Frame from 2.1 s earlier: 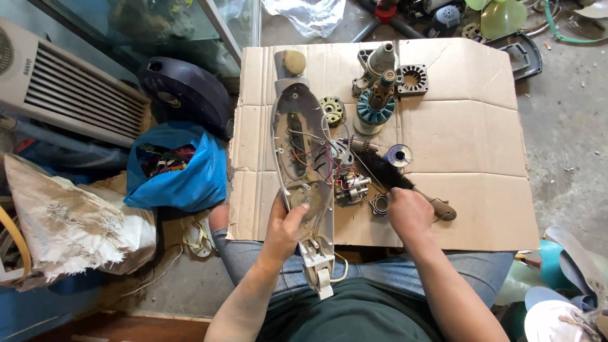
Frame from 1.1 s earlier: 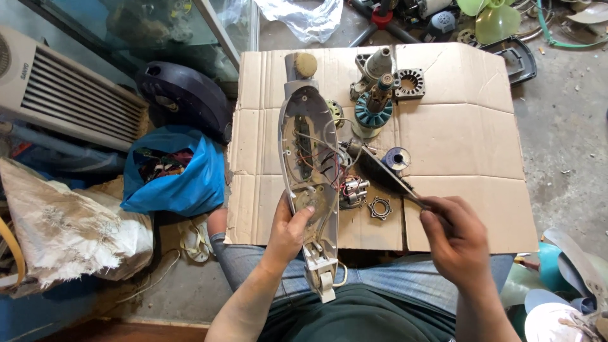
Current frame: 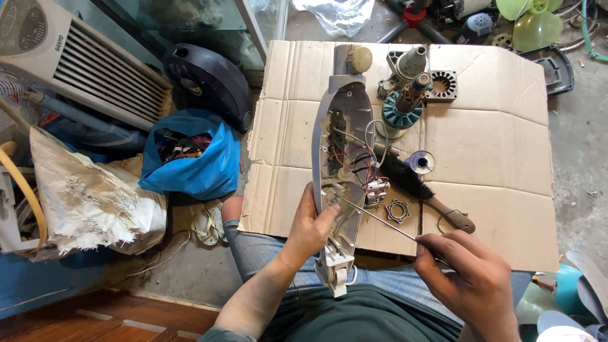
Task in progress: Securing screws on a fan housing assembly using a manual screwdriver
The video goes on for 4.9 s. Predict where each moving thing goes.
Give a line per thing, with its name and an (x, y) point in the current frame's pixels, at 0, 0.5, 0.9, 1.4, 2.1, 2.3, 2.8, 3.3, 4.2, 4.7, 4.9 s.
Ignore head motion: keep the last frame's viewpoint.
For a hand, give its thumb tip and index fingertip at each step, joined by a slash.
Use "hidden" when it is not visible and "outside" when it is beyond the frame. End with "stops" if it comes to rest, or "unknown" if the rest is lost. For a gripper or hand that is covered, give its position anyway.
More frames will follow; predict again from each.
long screwdriver: (410, 237) (409, 234) (411, 235) (412, 236) (410, 236) (410, 235) (407, 231) (399, 223) (398, 230) (397, 224) (395, 230)
right hand: (422, 252)/(421, 239) (421, 250)/(421, 236) (424, 251)/(424, 237) (424, 254)/(424, 240) (425, 254)/(425, 238) (421, 258)/(431, 235) (430, 265)/(423, 233) (414, 253)/(408, 229) (411, 246)/(414, 229) (412, 231)/(421, 223) (410, 245)/(411, 237)

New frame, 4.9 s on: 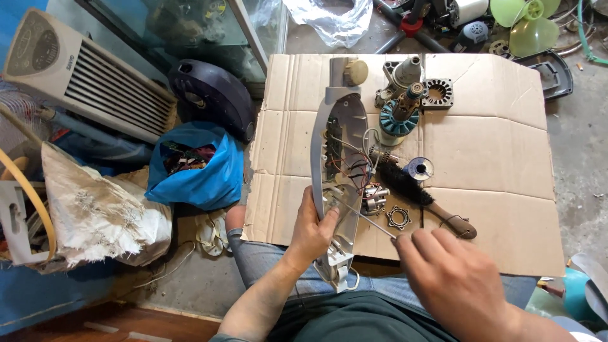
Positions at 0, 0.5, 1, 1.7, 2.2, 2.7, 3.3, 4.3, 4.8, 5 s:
long screwdriver: (391, 236) (389, 225) (388, 225) (391, 222) (388, 220) (389, 223) (389, 222) (394, 227) (381, 217) (394, 219)
right hand: (407, 250)/(407, 242) (406, 246)/(398, 225) (415, 255)/(398, 224) (404, 247)/(404, 221) (408, 238)/(401, 217) (415, 249)/(399, 220) (409, 241)/(411, 235) (480, 260)/(455, 271) (415, 241)/(408, 248) (483, 259)/(436, 263)

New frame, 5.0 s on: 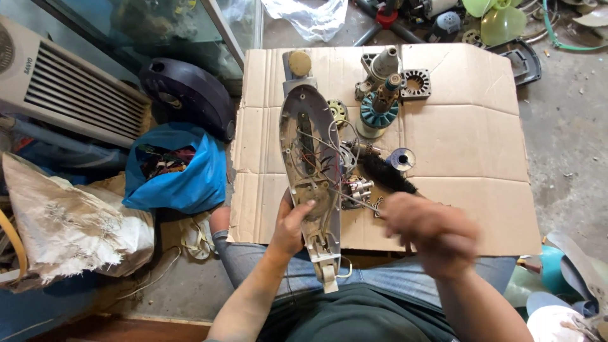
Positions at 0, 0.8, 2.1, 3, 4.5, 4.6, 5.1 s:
gray plastic fan housing with wiring: (312, 168) (307, 178) (323, 175) stops
long screwdriver: (374, 210) (406, 211) hidden hidden (402, 214) stops
left hand: (311, 204)/(303, 183) (318, 216)/(311, 193) (318, 209)/(321, 190) (326, 206)/(321, 197) (321, 209)/(322, 197) (323, 204)/(320, 199) (324, 202)/(322, 200)
right hand: (459, 243)/(416, 250) (365, 217)/(366, 223) (336, 236)/(331, 220) (335, 231)/(331, 224) (335, 234)/(332, 224) (335, 236)/(334, 227) (335, 230)/(333, 224)

